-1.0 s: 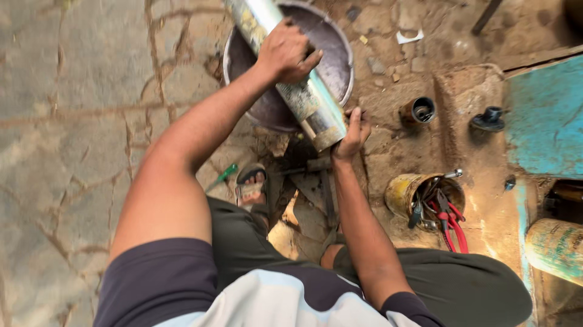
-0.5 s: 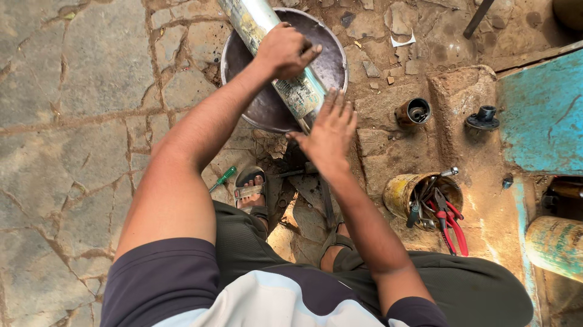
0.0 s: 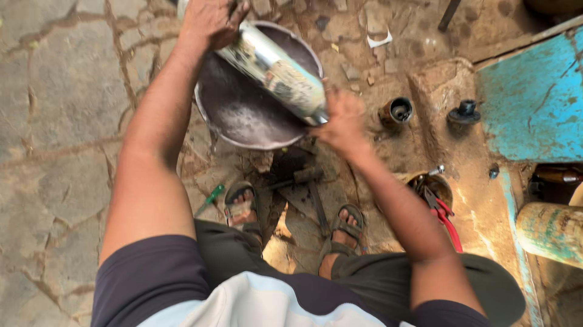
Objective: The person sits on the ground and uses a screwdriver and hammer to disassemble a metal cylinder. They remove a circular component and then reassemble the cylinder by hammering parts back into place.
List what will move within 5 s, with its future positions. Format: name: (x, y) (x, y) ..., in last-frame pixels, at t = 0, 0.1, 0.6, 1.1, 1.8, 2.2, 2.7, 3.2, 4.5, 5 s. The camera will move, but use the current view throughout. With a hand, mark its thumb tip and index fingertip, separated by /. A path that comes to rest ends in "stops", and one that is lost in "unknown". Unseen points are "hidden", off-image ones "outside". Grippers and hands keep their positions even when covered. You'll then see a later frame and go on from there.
steel cylinder with rotor shaft and end disc: (255, 56) (251, 48) (238, 47) (272, 73) (270, 96) (264, 114) (254, 111) (258, 103) (274, 116) (270, 114)
left hand: (251, 4)/(233, 12) (247, 1)/(232, 9) (203, 78)/(187, 30) (209, 157)/(185, 136) (252, 186)/(244, 183) (306, 194)/(308, 195) (339, 176)/(331, 182) (293, 106)/(286, 95) (311, 147)/(314, 136) (309, 147)/(315, 135)
right hand: (308, 133)/(327, 76) (330, 115)/(335, 60) (344, 82)/(347, 25) (320, 33)/outside (242, 79)/(284, 18) (239, 122)/(225, 59) (276, 140)/(300, 102) (318, 182)/(325, 169) (373, 203)/(353, 209) (382, 203)/(373, 192)

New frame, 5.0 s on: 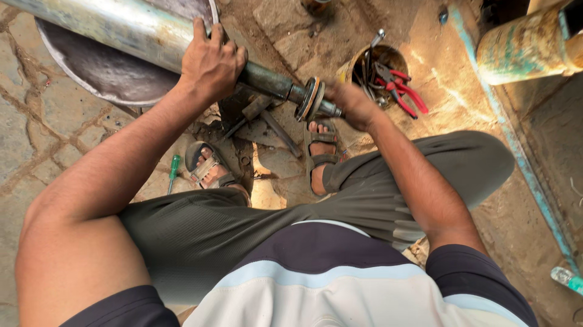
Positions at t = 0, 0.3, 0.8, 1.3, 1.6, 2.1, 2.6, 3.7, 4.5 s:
steel cylinder with rotor shaft and end disc: (169, 44) (168, 42) (162, 35) (153, 26) (150, 26) (168, 39) (167, 36) (169, 37) (168, 28)
small sledge hammer: (269, 120) (269, 120) (269, 120) (269, 120) (266, 116) (267, 155) (243, 126) (261, 133) (274, 151)
left hand: (232, 64)/(234, 47) (225, 72)/(232, 47) (263, 114)/(255, 107) (294, 128)/(277, 132) (287, 120)/(283, 128) (266, 185)/(262, 188) (252, 165)/(248, 165) (271, 172)/(263, 172) (277, 161)/(270, 161)
right hand: (328, 87)/(320, 82) (308, 112)/(307, 112) (347, 64)/(340, 60) (342, 61)/(313, 65) (344, 51)/(311, 65) (342, 53)/(311, 69) (343, 50)/(309, 68) (351, 49)/(315, 67) (368, 41)/(358, 59)

